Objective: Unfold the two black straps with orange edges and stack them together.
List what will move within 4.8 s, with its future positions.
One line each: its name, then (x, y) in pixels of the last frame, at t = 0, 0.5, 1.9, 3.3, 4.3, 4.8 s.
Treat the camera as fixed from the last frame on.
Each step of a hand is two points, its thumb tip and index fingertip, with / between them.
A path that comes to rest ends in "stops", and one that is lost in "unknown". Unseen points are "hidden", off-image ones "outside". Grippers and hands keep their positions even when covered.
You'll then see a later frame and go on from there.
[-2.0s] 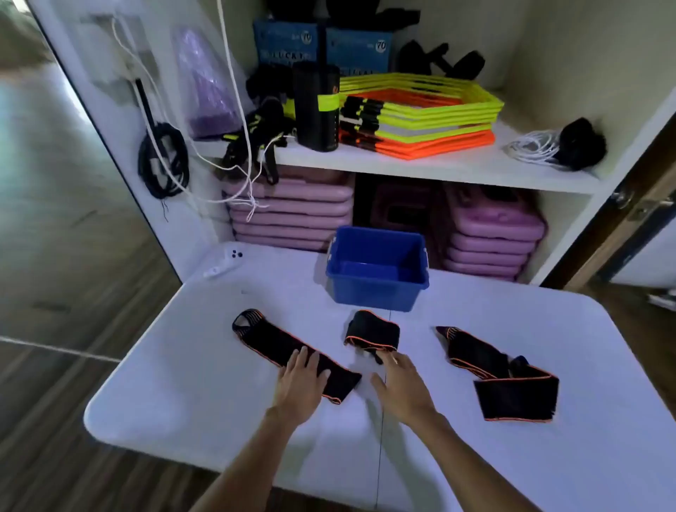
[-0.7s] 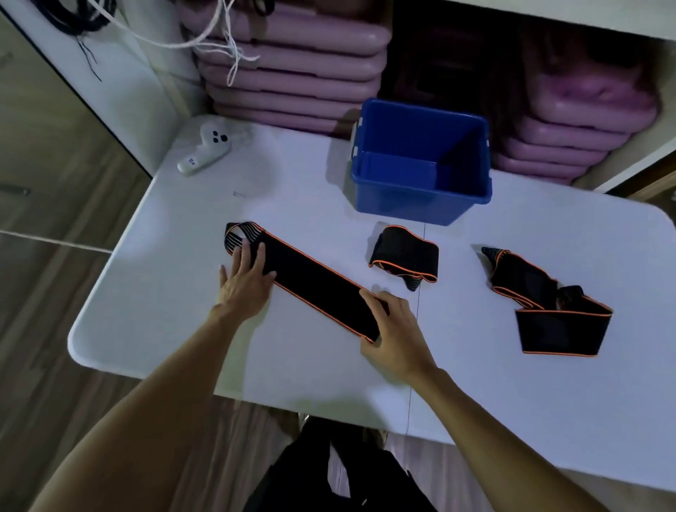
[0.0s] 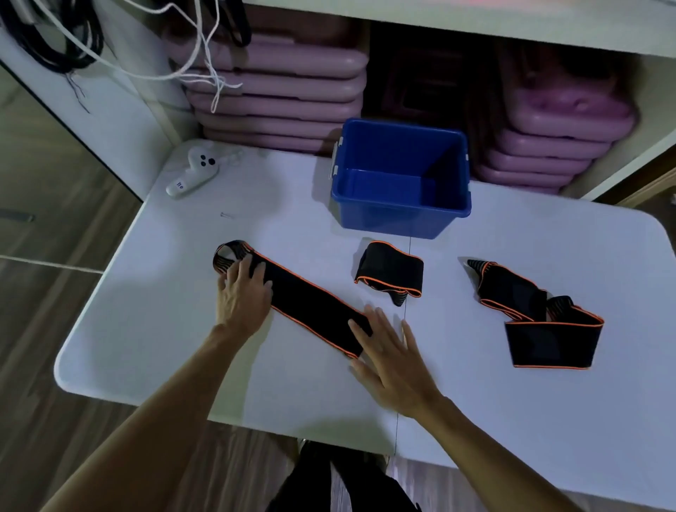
black strap with orange edges: (390, 270) (405, 267) (309, 246) (299, 287) (293, 293) (297, 295)
left hand: (269, 281)/(260, 263) (393, 275)/(395, 231) (262, 197)/(277, 196) (254, 235)/(246, 234) (226, 243)/(221, 225) (243, 254)/(236, 248)
right hand: (354, 356)/(355, 319) (395, 300)/(417, 257) (337, 299)/(341, 283) (354, 341)/(348, 322) (344, 364)/(340, 328) (343, 367)/(339, 329)

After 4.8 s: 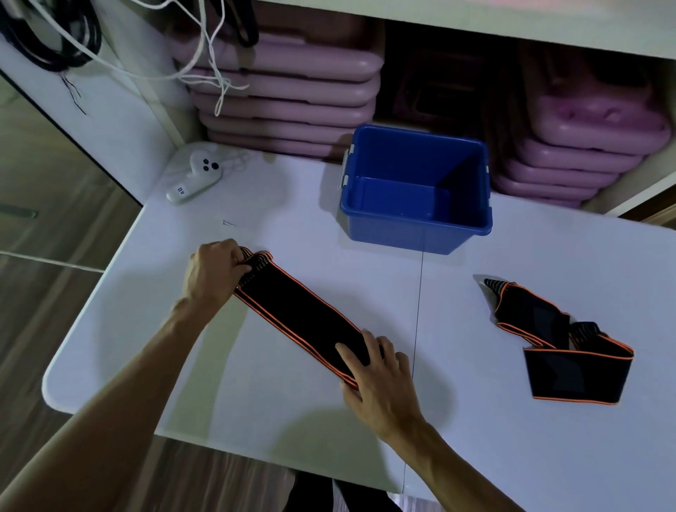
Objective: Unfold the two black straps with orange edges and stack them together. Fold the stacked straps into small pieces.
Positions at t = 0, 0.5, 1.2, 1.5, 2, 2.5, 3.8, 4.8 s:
black strap with orange edges: (290, 333) (277, 328) hidden hidden hidden hidden hidden hidden
black strap with orange edges: (301, 312) (291, 310) (289, 306) (295, 309) (304, 315) (303, 316) (294, 314) (312, 337)
left hand: (244, 268)/(237, 261) (204, 255)/(206, 243) (208, 249)/(217, 242) (232, 258)/(215, 236) (292, 291)/(270, 267) (300, 310)/(278, 288) (337, 379)/(332, 369) (315, 311)/(292, 284)
right hand: (348, 393)/(344, 351) (354, 395)/(351, 359) (355, 393)/(346, 358) (353, 394)/(342, 361) (349, 389)/(344, 353) (355, 396)/(350, 353) (359, 361)/(346, 355) (370, 385)/(341, 378)

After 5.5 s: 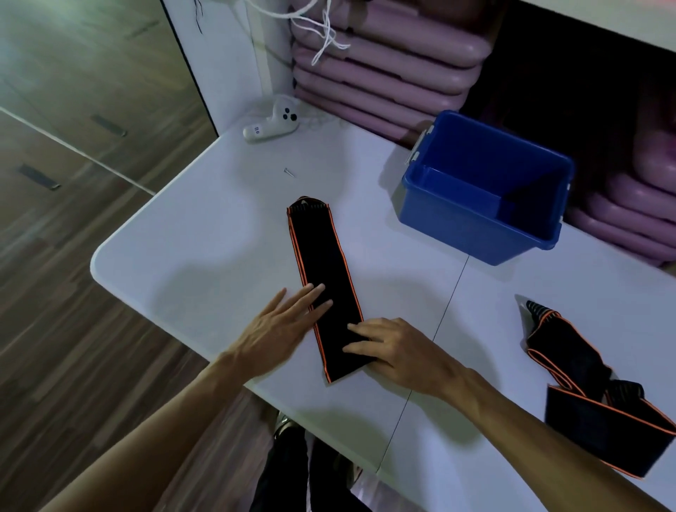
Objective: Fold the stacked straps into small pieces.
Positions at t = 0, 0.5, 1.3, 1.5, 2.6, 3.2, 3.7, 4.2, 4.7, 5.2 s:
black strap with orange edges: (328, 283) (324, 281) (318, 265) (318, 264) (315, 259) (318, 274) (319, 273) (320, 268) (329, 261) (390, 256)
left hand: (309, 327)/(327, 299) (303, 320)/(316, 301) (313, 311)/(307, 303) (311, 308)/(313, 292) (311, 312)/(313, 288) (302, 281)/(298, 283) (318, 315)/(310, 267) (306, 271)/(304, 269) (314, 262)/(316, 242) (358, 280)/(382, 254)
right hand: (368, 358)/(348, 348) (364, 355)/(343, 341) (338, 293)/(332, 277) (335, 287)/(332, 272) (342, 301)/(335, 279) (329, 270)/(330, 262) (330, 320)/(334, 273) (332, 271)/(338, 272) (340, 263)/(340, 236) (395, 294)/(396, 256)

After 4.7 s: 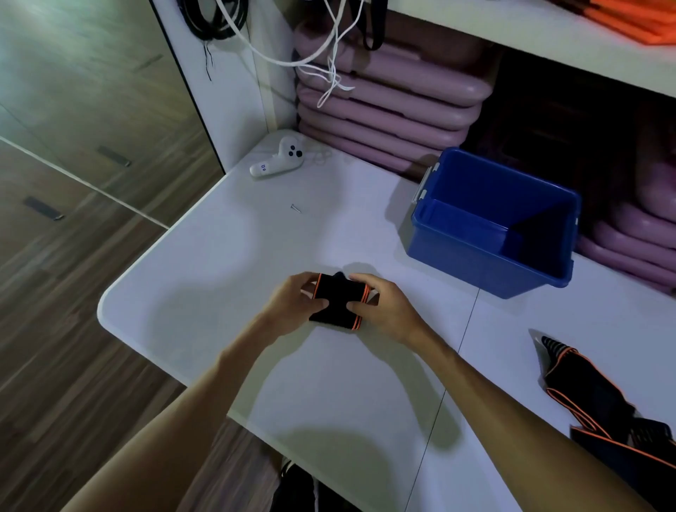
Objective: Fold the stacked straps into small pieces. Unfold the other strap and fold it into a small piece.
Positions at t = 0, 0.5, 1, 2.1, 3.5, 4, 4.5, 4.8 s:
black strap with orange edges: (339, 301) (400, 295) (425, 275) stops
black strap with orange edges: (630, 464) (630, 464) (630, 464) (661, 488) (519, 434) (524, 438) stops
black strap with orange edges: (586, 389) (586, 389) (586, 389) (586, 389) (586, 389) (586, 389) (574, 378) (548, 375)
left hand: (325, 302)/(326, 281) (370, 320)/(393, 293) (404, 284)/(421, 263) (607, 471)/(614, 436) (423, 401)/(434, 357) (502, 370)/(500, 340) (556, 361)/(531, 327) (532, 408)/(530, 347)
right hand: (352, 304)/(350, 275) (408, 335)/(409, 296) (431, 301)/(438, 265) outside (642, 495)/(653, 501) (649, 455)/(660, 438) (571, 404)/(563, 419) (603, 393)/(618, 383)

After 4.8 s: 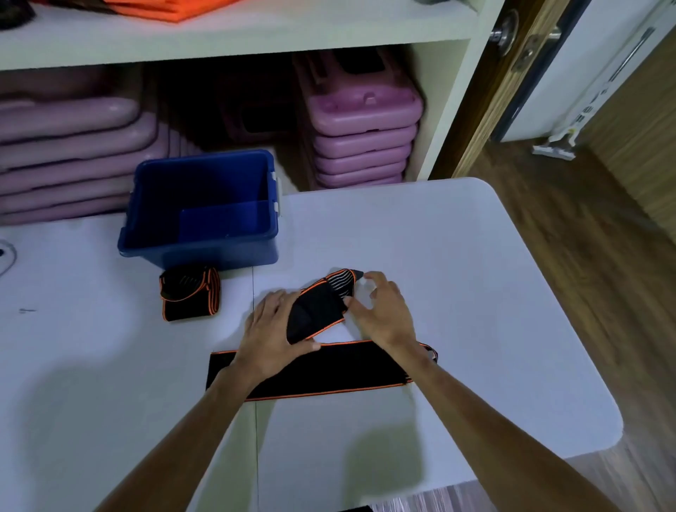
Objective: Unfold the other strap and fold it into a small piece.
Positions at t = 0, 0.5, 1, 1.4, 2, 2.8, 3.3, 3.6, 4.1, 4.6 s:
black strap with orange edges: (325, 368) (325, 368) (325, 368) (325, 368) (311, 369) (293, 369) hidden hidden hidden hidden
black strap with orange edges: (318, 306) (299, 312) (308, 325) (318, 391) (306, 370) (289, 345) (296, 348) (313, 319) (333, 324) (332, 320)
left hand: (317, 341)/(298, 294) (259, 360)/(266, 316) (225, 370)/(236, 327) (239, 435)/(256, 390) (210, 420)/(233, 364) (211, 420)/(208, 359) (233, 438)/(225, 387) (288, 409)/(264, 366) (292, 427)/(322, 371) (296, 401)/(316, 370)
right hand: (350, 295)/(362, 278) (371, 286)/(370, 291) (422, 306)/(422, 314) (424, 380)/(429, 387) (423, 346)/(410, 334) (395, 290)/(379, 283) (387, 279)/(375, 267) (358, 252)/(374, 231) (354, 412)/(334, 370) (335, 426)/(330, 375)

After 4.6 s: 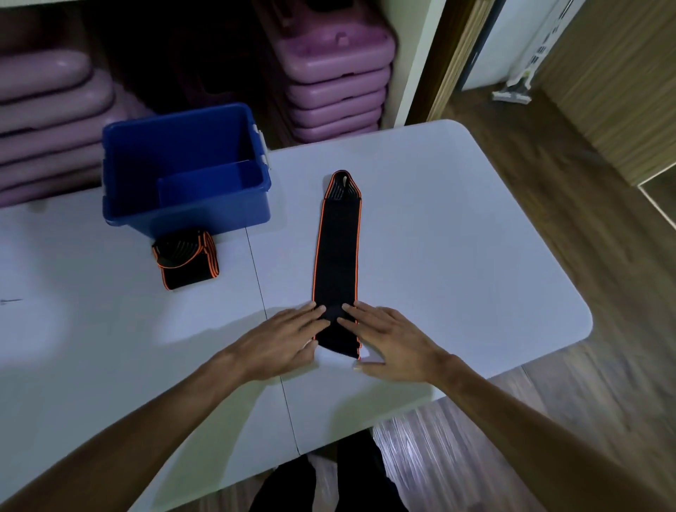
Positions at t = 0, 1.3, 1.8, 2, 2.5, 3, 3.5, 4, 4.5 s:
black strap with orange edges: (337, 264) (342, 245) (341, 254) (341, 263) (340, 280) (341, 289) (339, 280) (337, 289) (335, 289)
left hand: (316, 339)/(327, 313) (317, 281)/(331, 262) (322, 310)/(326, 291) (327, 288)/(318, 292) (325, 276)/(307, 272) (319, 331)/(329, 300) (323, 263)/(321, 262) (312, 319)/(325, 293) (320, 286)/(311, 277)
right hand: (354, 359)/(341, 315) (357, 291)/(353, 260) (353, 315)/(350, 290) (360, 291)/(356, 284) (355, 278)/(363, 268) (355, 333)/(351, 298) (349, 280)/(351, 263) (348, 316)/(339, 280) (340, 293)/(337, 282)

